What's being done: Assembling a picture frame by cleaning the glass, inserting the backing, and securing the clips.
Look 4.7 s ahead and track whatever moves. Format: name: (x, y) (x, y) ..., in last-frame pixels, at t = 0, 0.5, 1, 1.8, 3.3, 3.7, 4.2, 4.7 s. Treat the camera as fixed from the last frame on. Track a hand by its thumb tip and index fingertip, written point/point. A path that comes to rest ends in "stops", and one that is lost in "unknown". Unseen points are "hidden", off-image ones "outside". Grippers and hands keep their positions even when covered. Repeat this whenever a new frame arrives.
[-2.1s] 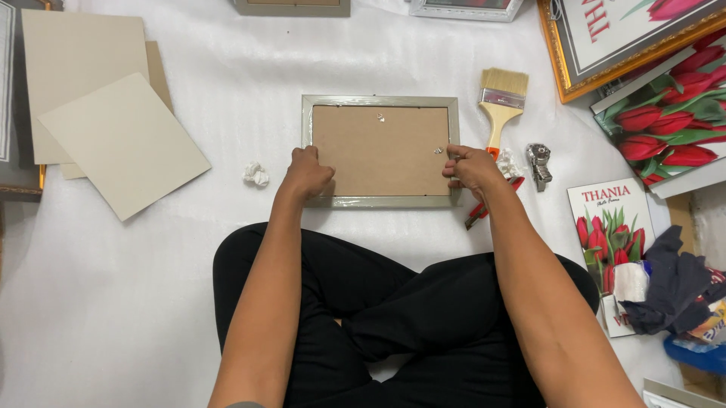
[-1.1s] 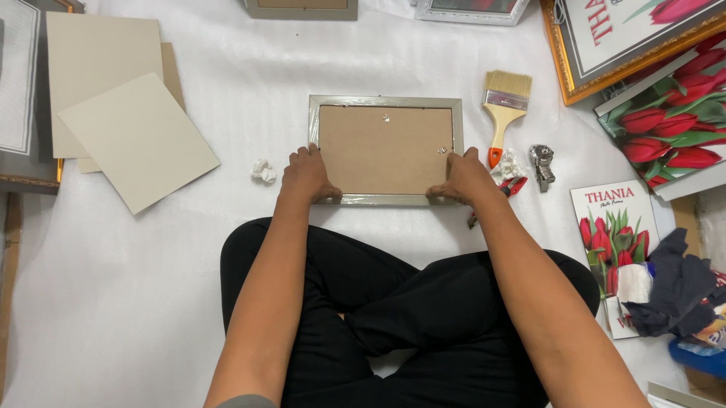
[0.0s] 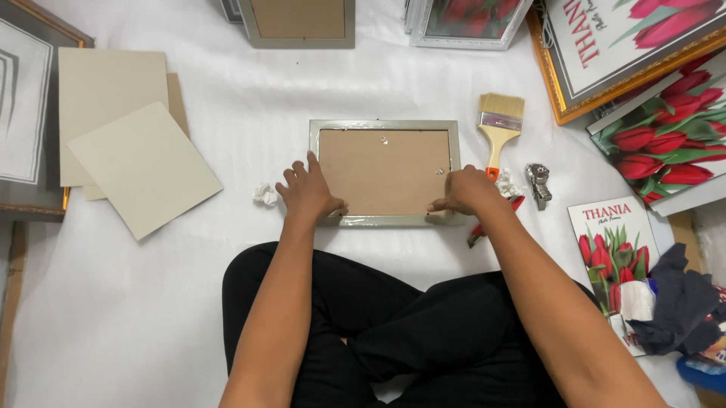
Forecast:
wooden paintbrush with orange tip: (499, 133) (499, 133) (499, 133) (503, 129) (428, 181) (470, 175) (456, 124) (373, 103)
left hand: (343, 205)/(310, 156) (352, 160)/(338, 134) (356, 159)/(343, 135) (333, 134)/(304, 112) (334, 155)/(322, 145) (336, 157)/(322, 147) (338, 157)/(319, 140) (323, 139)/(299, 125)
right hand: (432, 214)/(450, 196) (425, 172)/(429, 133) (417, 173)/(421, 137) (497, 160)/(520, 143) (444, 180)/(448, 200) (482, 164)/(504, 192) (466, 114)/(480, 137) (398, 109)/(404, 116)

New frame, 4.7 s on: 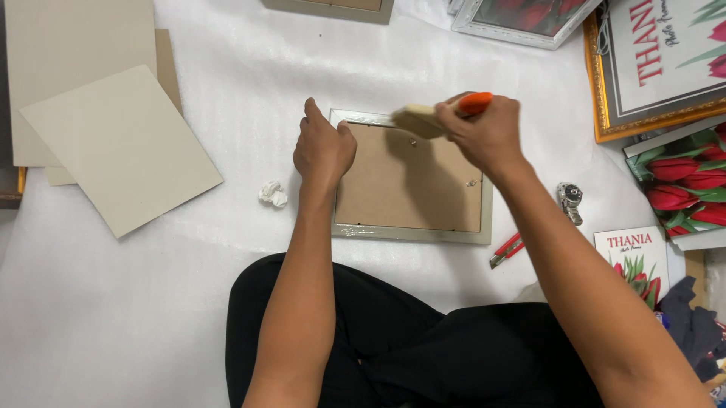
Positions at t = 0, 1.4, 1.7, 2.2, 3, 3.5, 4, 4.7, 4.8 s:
silver-white picture frame with brown backing: (410, 178) (412, 176) (410, 174) (406, 173) (412, 173) (429, 167) (442, 155) (441, 125) (441, 123)
wooden paintbrush with orange tip: (437, 116) (374, 146) (397, 228) (632, 290) outside stops
left hand: (339, 127)/(309, 105) (331, 101)/(315, 105) (339, 106)/(318, 107) (354, 123)/(317, 114) (340, 154)/(319, 159) (358, 143)/(322, 159) (436, 112)/(375, 81) (471, 183)/(446, 75) (463, 185)/(444, 73)
right hand: (440, 106)/(443, 113) (371, 123)/(379, 156) (382, 195)/(380, 209) (534, 211)/(533, 219) (485, 194)/(501, 185) (497, 164)/(517, 161) (544, 132)/(495, 144) (528, 209)/(521, 204) (529, 200)/(528, 200)

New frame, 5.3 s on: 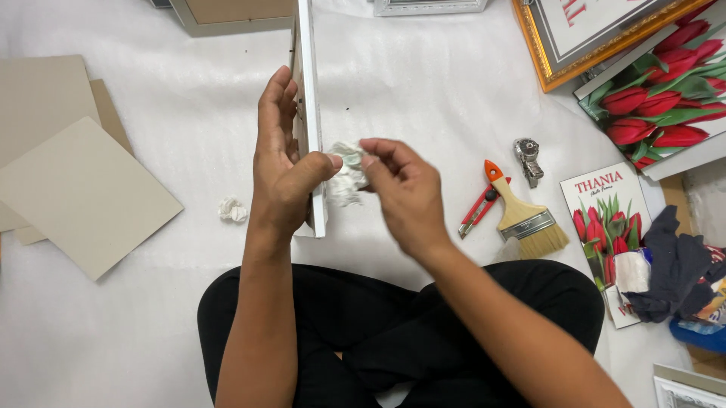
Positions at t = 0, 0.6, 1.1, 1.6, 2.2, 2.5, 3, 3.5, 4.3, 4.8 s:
silver-white picture frame with brown backing: (309, 119) (301, 117) (290, 113) (297, 105) (285, 101) (289, 103) (291, 111) (285, 111) (288, 116) (290, 116)
larger crumpled white tissue: (346, 173) hidden hidden (303, 7) hidden hidden hidden (294, 105) hidden hidden
left hand: (333, 174)/(287, 68) (326, 173)/(273, 68) (318, 172)/(287, 74) (318, 171)/(292, 71) (307, 165)/(284, 67) (309, 172)/(282, 66) (321, 161)/(285, 72) (317, 161)/(281, 74) stops
right hand: (366, 163)/(359, 146) (323, 186)/(292, 179) (325, 166)/(297, 154) (349, 61)/(300, 26) (320, 95)/(294, 106) (321, 128)/(299, 154) (335, 215)/(285, 242) (359, 173)/(309, 114) (334, 208)/(292, 178) (324, 144)/(277, 137)

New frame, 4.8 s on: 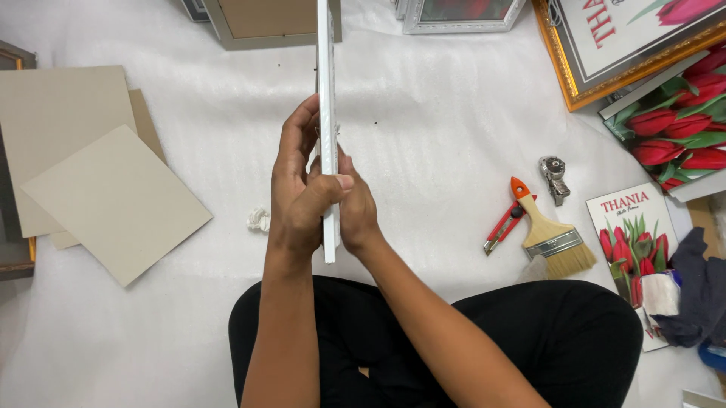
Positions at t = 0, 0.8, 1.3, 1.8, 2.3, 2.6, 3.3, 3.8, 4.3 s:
silver-white picture frame with brown backing: (327, 134) (331, 137) (345, 154) (393, 171) (391, 171) (396, 163) (396, 145) (410, 163) (411, 226)
left hand: (352, 182)/(325, 95) (362, 180)/(329, 98) (408, 190)/(361, 109) (307, 154)/(275, 148) (315, 175)/(301, 181) (325, 165)/(304, 173) (305, 140)/(296, 136) (308, 151)/(302, 130) (321, 159)/(320, 135)
right hand: (353, 160)/(308, 153) (324, 250)/(307, 250) (435, 182)/(445, 164) (459, 165)/(470, 166) (466, 175)/(482, 160) (475, 170)/(490, 153) (489, 145)/(504, 123) (548, 203)/(528, 150) (504, 287)/(460, 267)

